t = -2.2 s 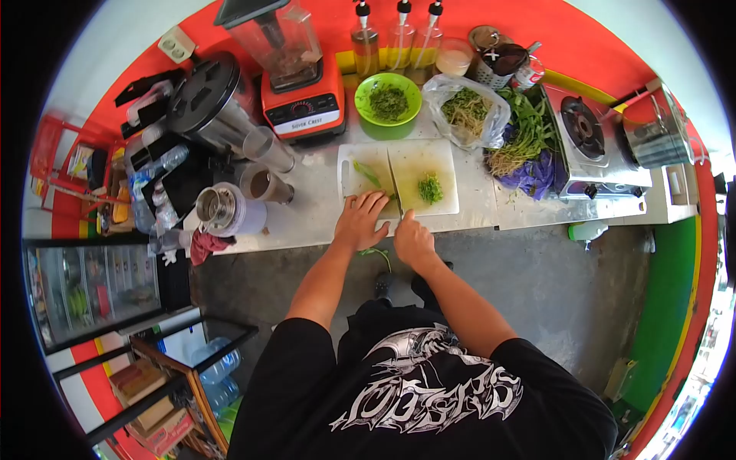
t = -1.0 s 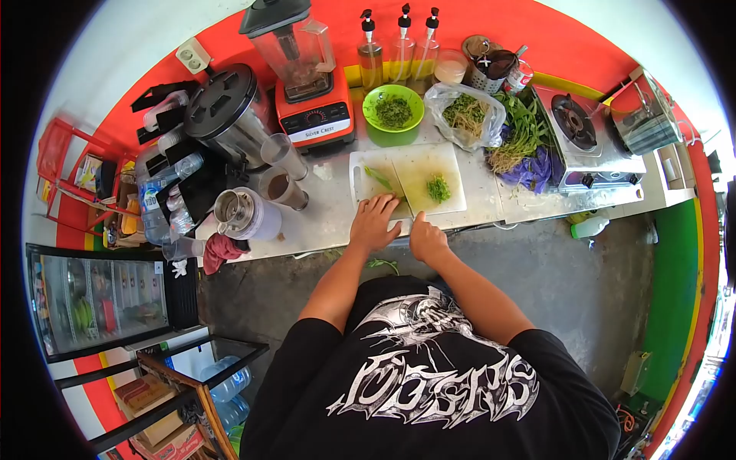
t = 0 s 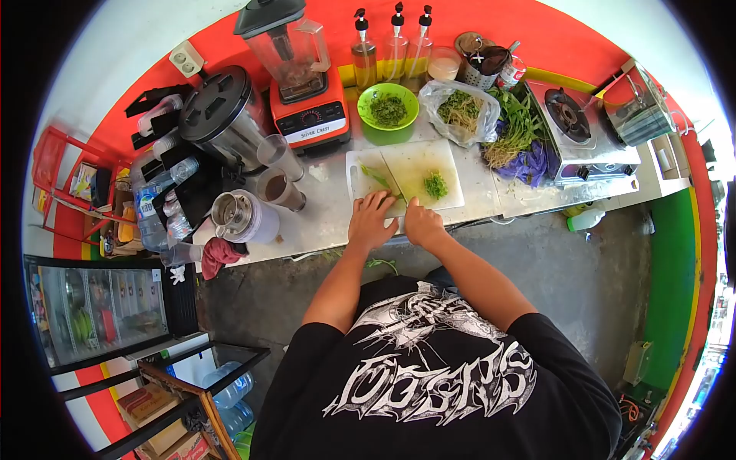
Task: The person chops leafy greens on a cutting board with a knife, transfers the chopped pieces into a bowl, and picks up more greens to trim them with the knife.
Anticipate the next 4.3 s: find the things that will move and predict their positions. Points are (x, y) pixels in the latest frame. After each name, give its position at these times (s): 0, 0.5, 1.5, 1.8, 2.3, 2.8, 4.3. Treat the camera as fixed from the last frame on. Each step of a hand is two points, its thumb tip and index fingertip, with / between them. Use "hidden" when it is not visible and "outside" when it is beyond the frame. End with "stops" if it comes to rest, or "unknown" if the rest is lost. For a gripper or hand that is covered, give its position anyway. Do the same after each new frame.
kitchen knife: (398, 189) (400, 194) (396, 188) (396, 190) (395, 191) (393, 188) (428, 188)
left hand: (395, 217)/(395, 196) (396, 216)/(394, 195) (395, 217)/(392, 191) (396, 215)/(389, 190) (396, 216)/(390, 194) (391, 209)/(390, 194) (406, 203)/(405, 195)
right hand: (413, 219)/(417, 207) (415, 227)/(420, 215) (406, 218)/(414, 212) (406, 220)/(414, 214) (401, 218)/(411, 211) (404, 216)/(411, 208) (435, 219)/(443, 214)

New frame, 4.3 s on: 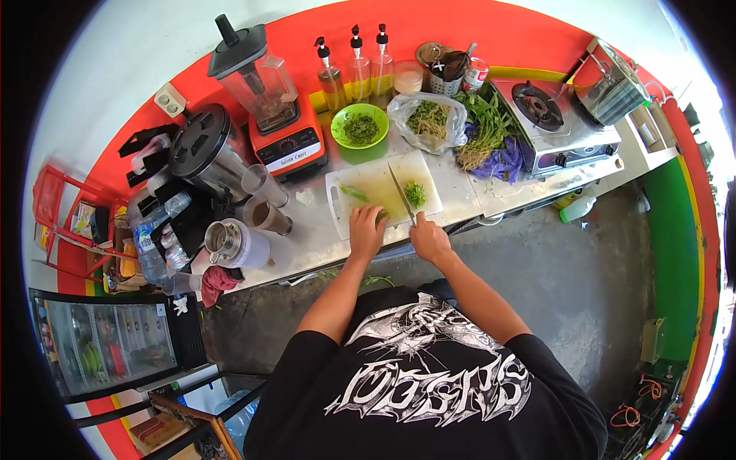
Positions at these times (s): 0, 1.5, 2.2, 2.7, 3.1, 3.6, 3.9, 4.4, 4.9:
kitchen knife: (404, 198) (391, 208) (385, 203) (385, 207) stops
left hand: (384, 215)/(382, 207) (371, 239)/(374, 217) stops
right hand: (414, 226)/(422, 222) (400, 234)/(411, 227) (401, 232)/(408, 220) (397, 233)/(403, 226) (394, 237)/(403, 232) stops

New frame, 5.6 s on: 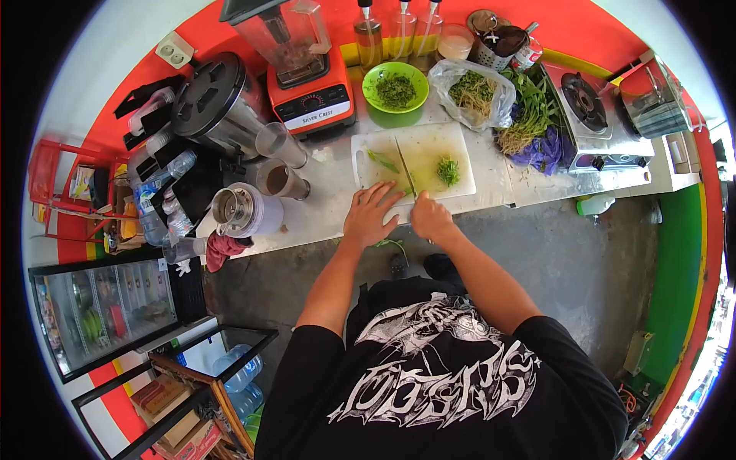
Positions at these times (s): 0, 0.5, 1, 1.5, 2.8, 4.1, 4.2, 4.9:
kitchen knife: (408, 175) (409, 183) (406, 184) (404, 181) (425, 178) (407, 171) stops

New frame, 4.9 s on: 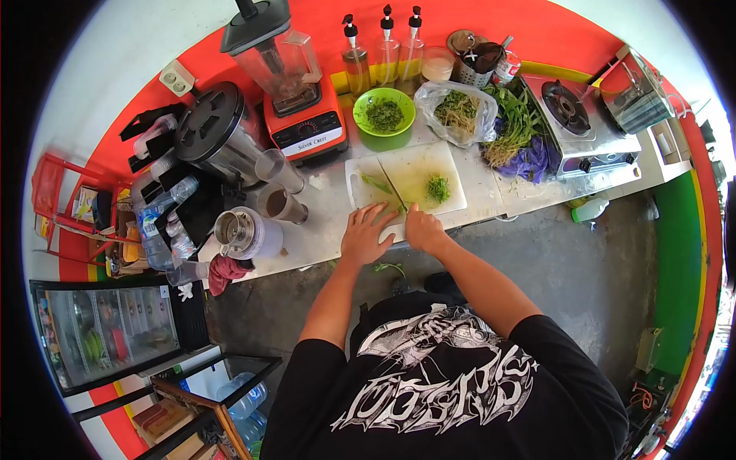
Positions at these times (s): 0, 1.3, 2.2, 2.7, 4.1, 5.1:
kitchen knife: (396, 192) (393, 193) (395, 200) (398, 193) (429, 195) (410, 206)
left hand: (392, 234)/(395, 211) (391, 234)/(396, 210) (391, 234)/(393, 209) (392, 233)/(391, 207) (388, 211)/(387, 205) (392, 218)/(398, 208)
right hand: (413, 225)/(418, 214) (406, 228)/(411, 216) (405, 232)/(412, 223) (408, 223)/(415, 218) (440, 225)/(449, 223) (423, 236)/(431, 229)

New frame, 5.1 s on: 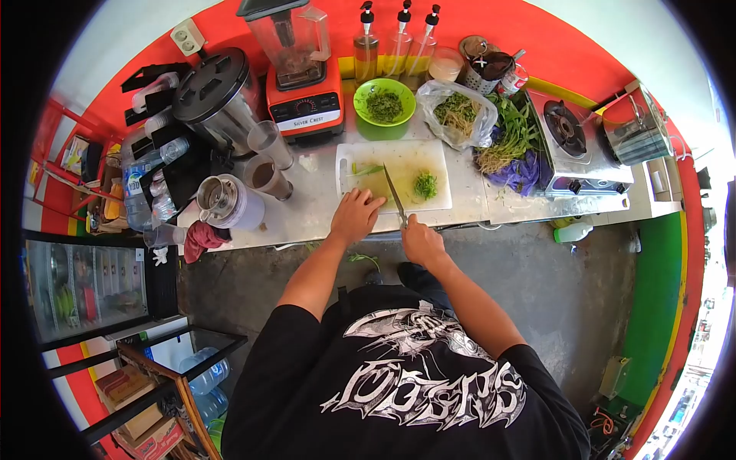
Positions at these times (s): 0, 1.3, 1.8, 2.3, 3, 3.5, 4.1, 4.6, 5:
kitchen knife: (396, 198) (389, 193) (386, 189) (385, 187) (386, 192) (384, 189) stops
right hand: (404, 229)/(413, 224) (399, 230)/(404, 217) (396, 224)/(402, 213) (394, 221)/(401, 212) (393, 226)/(401, 217) (391, 224)/(398, 215) (389, 221)/(396, 211) (387, 219)/(394, 211) (388, 214)/(395, 210)

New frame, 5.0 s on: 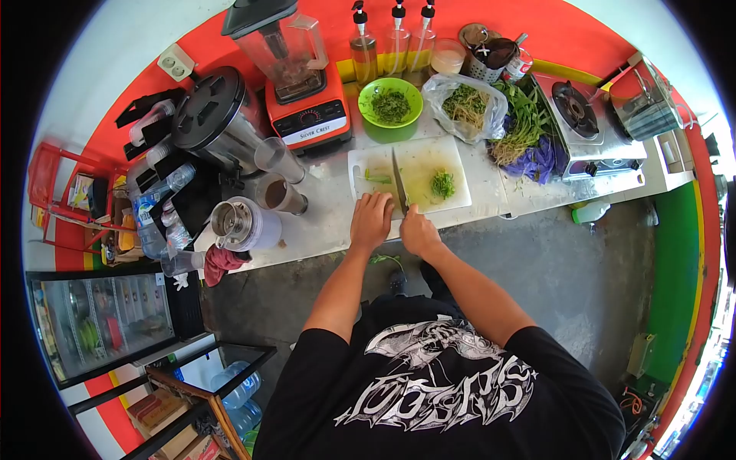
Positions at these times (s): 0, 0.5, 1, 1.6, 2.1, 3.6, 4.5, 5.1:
kitchen knife: (400, 187) (433, 182) (466, 177) (466, 185) (422, 190) (410, 183) stops
left hand: (392, 203)/(390, 194) (368, 182)/(361, 173) (383, 166)/(380, 163) (409, 192)/(408, 189) (411, 201)/(410, 196) (406, 200)/(405, 196) stops
right hand: (407, 218)/(414, 212) (435, 211)/(444, 206) (461, 211)/(470, 210) (467, 215)/(474, 215) (429, 220)/(438, 218) (418, 217)/(425, 211) (417, 213)/(425, 206) (417, 217)/(425, 212)

